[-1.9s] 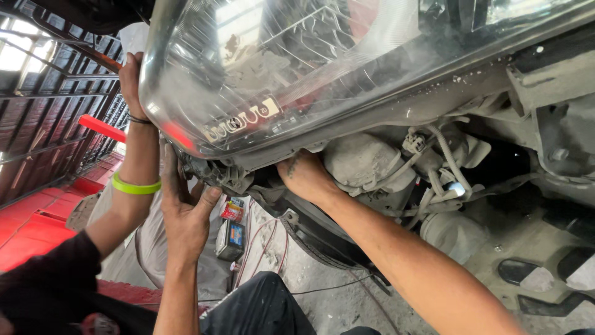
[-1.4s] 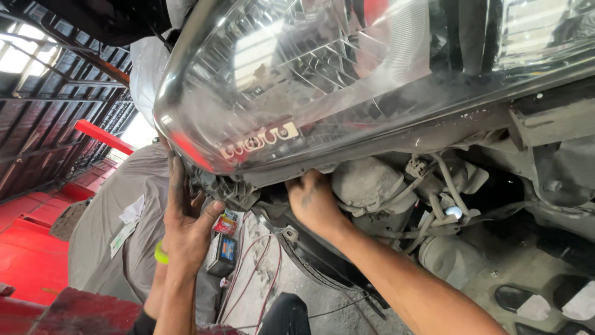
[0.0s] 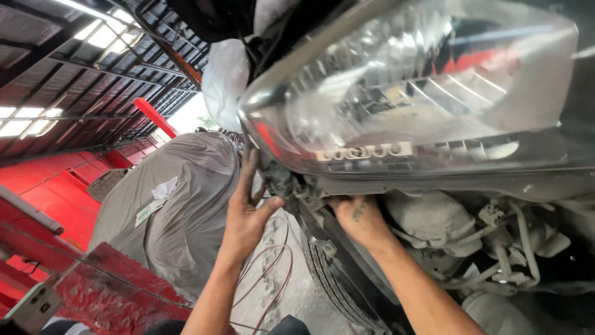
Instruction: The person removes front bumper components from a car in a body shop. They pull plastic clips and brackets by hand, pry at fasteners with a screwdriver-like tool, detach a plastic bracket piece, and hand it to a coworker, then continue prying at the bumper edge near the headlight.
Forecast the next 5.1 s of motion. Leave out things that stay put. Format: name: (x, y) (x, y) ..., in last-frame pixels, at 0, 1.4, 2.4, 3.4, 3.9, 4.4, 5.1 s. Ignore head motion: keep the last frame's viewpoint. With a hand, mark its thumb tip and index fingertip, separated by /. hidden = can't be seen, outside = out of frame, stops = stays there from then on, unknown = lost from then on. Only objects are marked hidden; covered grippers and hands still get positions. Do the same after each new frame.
left hand: (283, 202)/(252, 152) (282, 183)/(265, 142) (304, 207)/(276, 181) (294, 211)/(280, 202) (275, 198)/(259, 170) (271, 204)/(255, 172) (274, 206)/(259, 177)
right hand: (332, 198)/(327, 183) (366, 167)/(361, 149) (378, 167)/(372, 154) (350, 178)/(346, 175) (327, 191)/(325, 178) (338, 185)/(333, 175) (325, 197)/(324, 182)

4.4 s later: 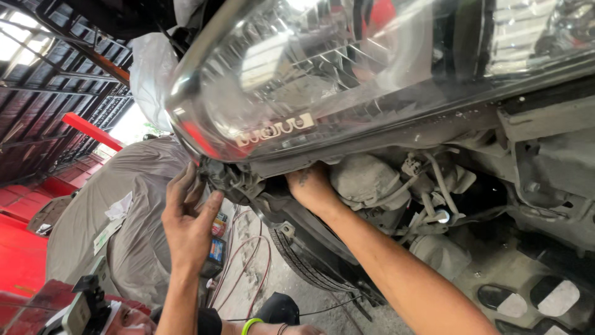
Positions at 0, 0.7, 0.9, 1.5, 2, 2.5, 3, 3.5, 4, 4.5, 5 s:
left hand: (218, 195)/(195, 167) (222, 198)/(200, 172) (223, 196)/(200, 167) (227, 169)/(191, 146) (224, 169)/(196, 147) (227, 174)/(191, 142) (227, 176)/(192, 143) (222, 180)/(189, 147) (222, 180)/(188, 148) (225, 178)/(191, 146) (231, 178)/(192, 143)
right hand: (284, 165)/(278, 156) (273, 179)/(269, 164) (286, 173)/(277, 162) (281, 169)/(277, 159) (281, 174)/(280, 167) (273, 156)/(268, 142) (287, 142)/(286, 130) (309, 172)/(305, 166) (282, 172)/(260, 161) (275, 182)/(269, 173) (302, 158)/(297, 147)

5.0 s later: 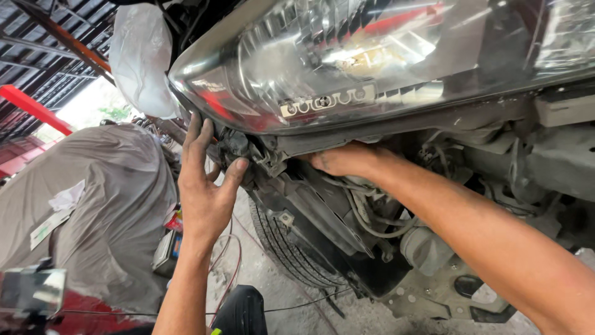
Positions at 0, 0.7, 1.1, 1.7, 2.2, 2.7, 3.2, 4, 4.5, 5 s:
left hand: (246, 159)/(208, 119) (244, 160)/(211, 119) (246, 161)/(213, 126) (267, 179)/(275, 167) (273, 174)/(280, 161) (272, 185)/(272, 169) (274, 192)/(253, 166) (268, 192)/(268, 174) (272, 168)/(285, 160) (263, 166)/(280, 154)
right hand: (306, 150)/(300, 139) (329, 163)/(321, 157) (317, 177)/(325, 177) (333, 156)/(341, 150) (353, 143)/(355, 138) (358, 138)/(361, 134) (363, 136)/(367, 130) (359, 138)/(363, 131) stops

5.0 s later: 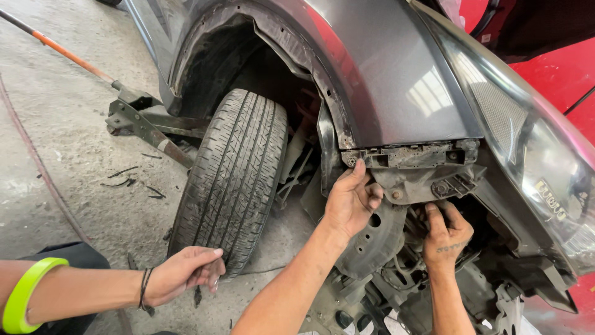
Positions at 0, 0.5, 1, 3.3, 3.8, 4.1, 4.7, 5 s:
left hand: (360, 159)/(375, 164) (370, 168)/(374, 166) (371, 171)/(378, 167) (352, 167)/(361, 173) (360, 158)/(375, 159) (361, 155)/(376, 151) (362, 157)/(375, 147) (360, 156)/(370, 144)
right hand: (433, 206)/(430, 203) (433, 206)/(429, 202) (437, 206)/(434, 204) outside outside outside outside outside

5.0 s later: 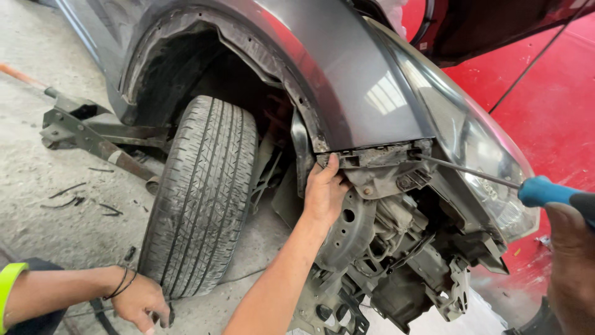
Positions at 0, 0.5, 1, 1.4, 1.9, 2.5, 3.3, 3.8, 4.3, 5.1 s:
long screwdriver with blue and black handle: (526, 190) (501, 166) (470, 166) (477, 165) (513, 185) (513, 272) (551, 252) (557, 251) (578, 255) outside
left hand: (332, 156)/(339, 145) (329, 157)/(342, 151) (329, 157)/(341, 148) (329, 155)/(340, 147) (328, 158)/(338, 149) (361, 217)/(351, 185) unknown
right hand: (567, 211)/(547, 207) (529, 190)/(526, 181) (498, 198)/(529, 152) (489, 190)/(507, 151) (478, 208)/(503, 162) (530, 289)/(500, 265) (531, 273)/(569, 252) (544, 305)/(564, 285) (579, 314)/outside outside

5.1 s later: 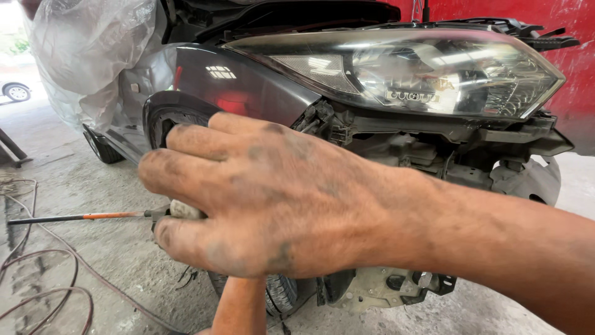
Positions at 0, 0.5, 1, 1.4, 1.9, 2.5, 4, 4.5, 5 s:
long screwdriver with blue and black handle: (184, 210) hidden hidden hidden (184, 208) (178, 208) (213, 195) (330, 89) (484, 236)
right hand: (185, 239)/(153, 226) (229, 257)/(153, 229) (227, 246)/(166, 225) (208, 252)/(157, 233) (204, 257)/(149, 237) (167, 242)/(144, 176) (232, 216)/(176, 224) (326, 144)/(296, 95) (480, 217)/(476, 178)

